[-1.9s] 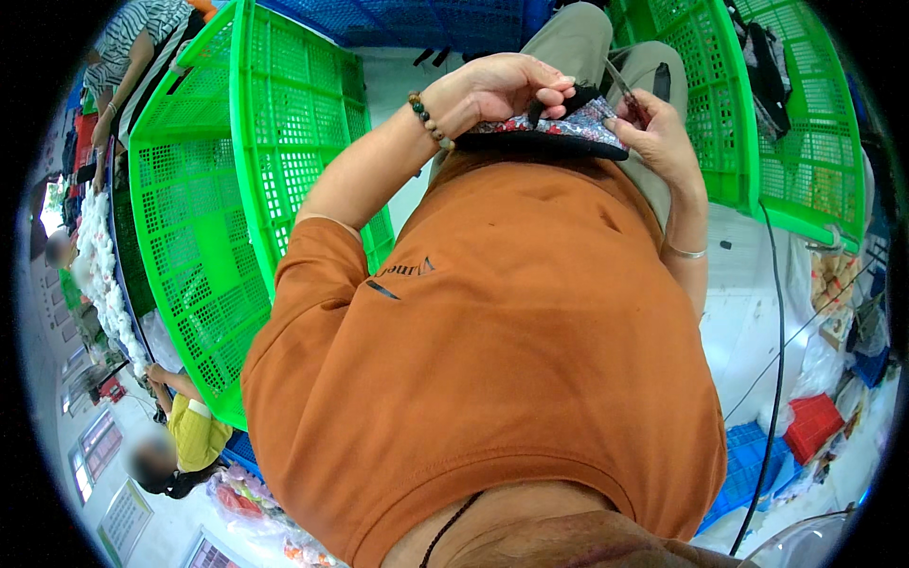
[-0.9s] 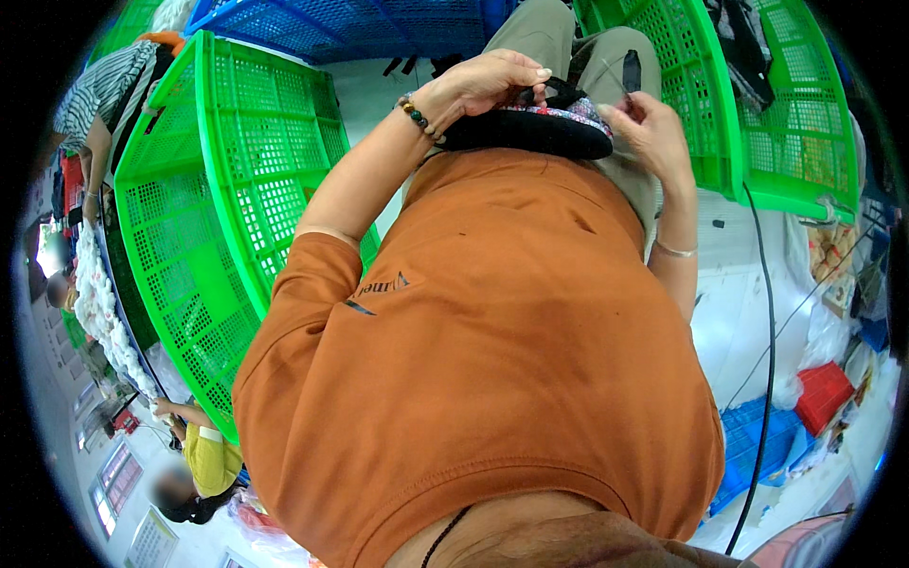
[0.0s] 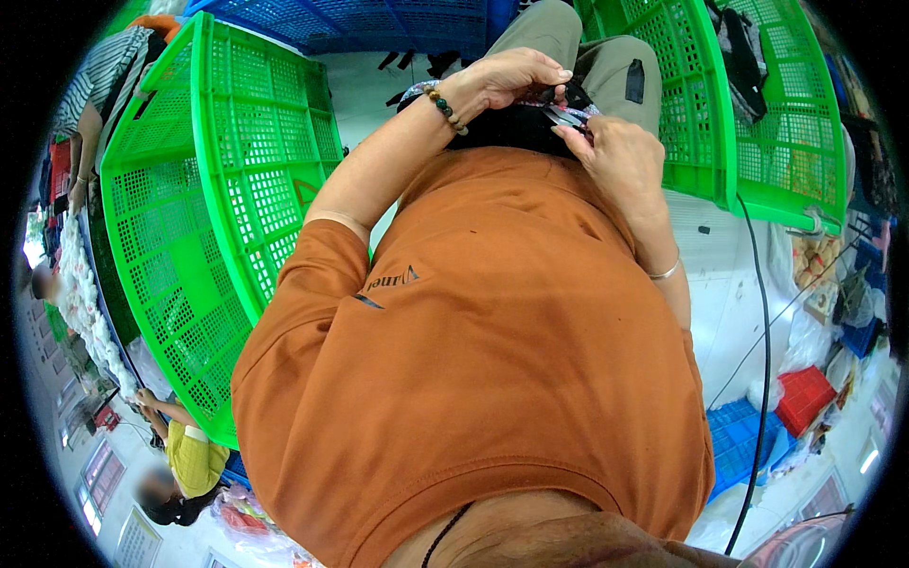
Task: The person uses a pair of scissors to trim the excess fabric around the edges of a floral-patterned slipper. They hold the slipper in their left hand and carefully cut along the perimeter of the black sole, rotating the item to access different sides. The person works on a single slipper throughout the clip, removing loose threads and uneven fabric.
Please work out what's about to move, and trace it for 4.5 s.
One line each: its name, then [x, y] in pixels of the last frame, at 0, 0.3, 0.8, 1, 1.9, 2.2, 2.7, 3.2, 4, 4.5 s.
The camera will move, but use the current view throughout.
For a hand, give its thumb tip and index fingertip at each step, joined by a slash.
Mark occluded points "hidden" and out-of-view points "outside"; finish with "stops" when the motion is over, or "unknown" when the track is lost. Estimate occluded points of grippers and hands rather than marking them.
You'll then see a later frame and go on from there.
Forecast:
floral slipper with black sole: [508, 122] [506, 121] [519, 156] [510, 151] [507, 156] [511, 163] [518, 164] [507, 73] [492, 79] [493, 83]
small thread scissors: [572, 121] [569, 118] [584, 117] [578, 123] [534, 132] [604, 98] [623, 126] [610, 119] [589, 108] [585, 113]
left hand: [572, 73]/[564, 90] [571, 69]/[566, 85] [528, 126]/[520, 144] [533, 98]/[528, 118] [519, 143]/[542, 118] [529, 116]/[556, 121] [565, 118]/[568, 121] [519, 54]/[532, 53] [526, 65]/[545, 67] [538, 75]/[556, 81]
right hand: [561, 132]/[595, 141] [560, 125]/[594, 136] [574, 143]/[573, 140] [567, 150]/[565, 141] [546, 153]/[554, 122] [577, 120]/[581, 116] [590, 131]/[588, 128] [632, 110]/[609, 112] [585, 123]/[602, 127] [580, 124]/[602, 135]

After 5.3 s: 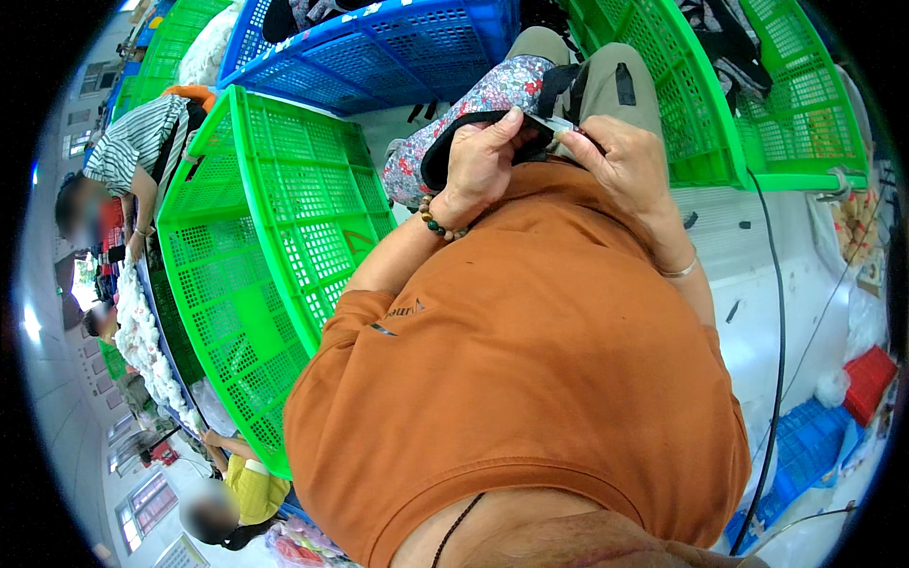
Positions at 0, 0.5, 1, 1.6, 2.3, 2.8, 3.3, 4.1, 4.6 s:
floral slipper with black sole: [472, 119] [489, 110] [514, 91] [514, 94] [516, 114] [518, 116] [503, 115] [528, 148] [525, 127]
small thread scissors: [562, 126] [592, 111] [543, 126] [545, 126] [622, 113] [620, 108] [594, 108] [600, 126] [601, 97]
left hand: [514, 109]/[531, 111] [502, 97]/[521, 94] [480, 85]/[506, 75] [489, 88]/[513, 78] [470, 80]/[547, 91] [553, 123]/[562, 115] [570, 155]/[558, 148] [503, 114]/[510, 99] [528, 89]/[554, 72]
right hand: [563, 137]/[587, 143] [586, 124]/[604, 126] [536, 143]/[568, 120] [535, 143]/[568, 128] [577, 120]/[608, 108] [580, 115]/[606, 92] [579, 120]/[591, 104] [577, 130]/[582, 121] [556, 119]/[602, 91]

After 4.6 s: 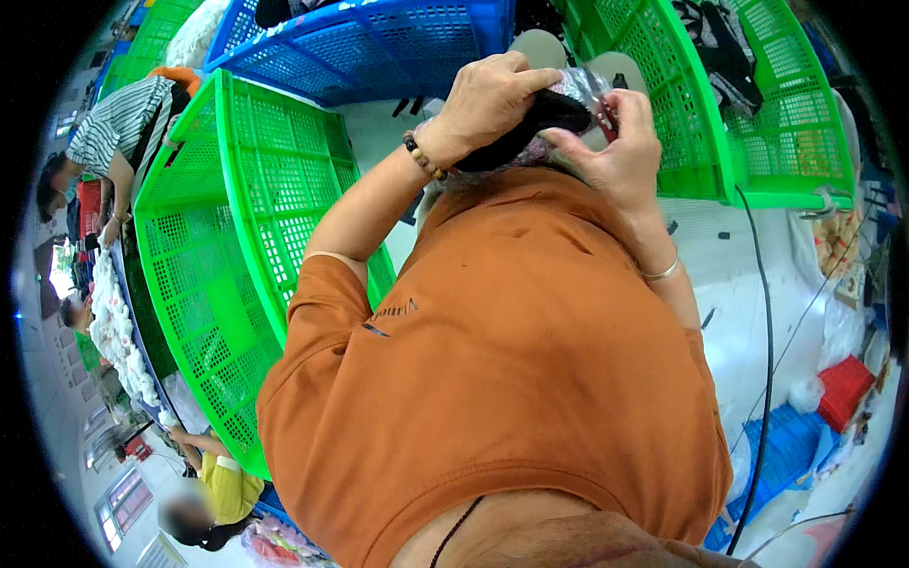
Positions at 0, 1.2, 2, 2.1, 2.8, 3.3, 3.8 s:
floral slipper with black sole: [523, 131] [466, 182] [405, 220] [411, 218] stops
small thread scissors: [604, 108] [571, 102] [538, 109] [543, 119] [541, 146] [538, 142] [538, 149]
left hand: [527, 92]/[556, 77] [501, 126]/[512, 129] [484, 145]/[497, 140] [484, 152]/[500, 147] stops
right hand: [556, 126]/[604, 101] [555, 120]/[548, 129] [520, 136]/[527, 142] [523, 142]/[536, 148] [537, 166]/[566, 151] [539, 156]/[568, 152] [538, 165]/[572, 155]

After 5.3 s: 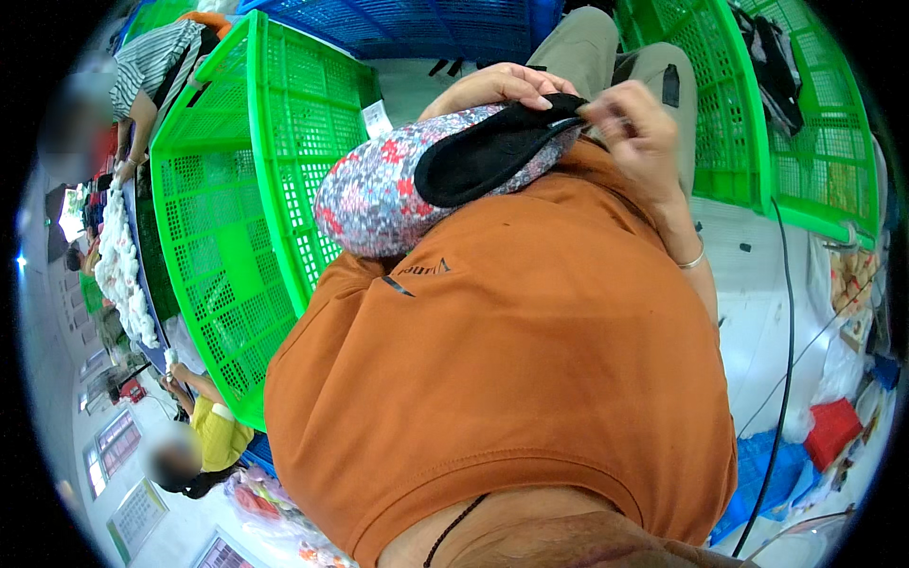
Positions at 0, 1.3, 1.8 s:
floral slipper with black sole: [443, 170] outside outside
small thread scissors: [608, 119] [666, 129] [669, 135]
left hand: [536, 107]/[561, 114] outside outside
right hand: [595, 107]/[608, 101] [643, 113]/[661, 137] [653, 125]/[666, 140]

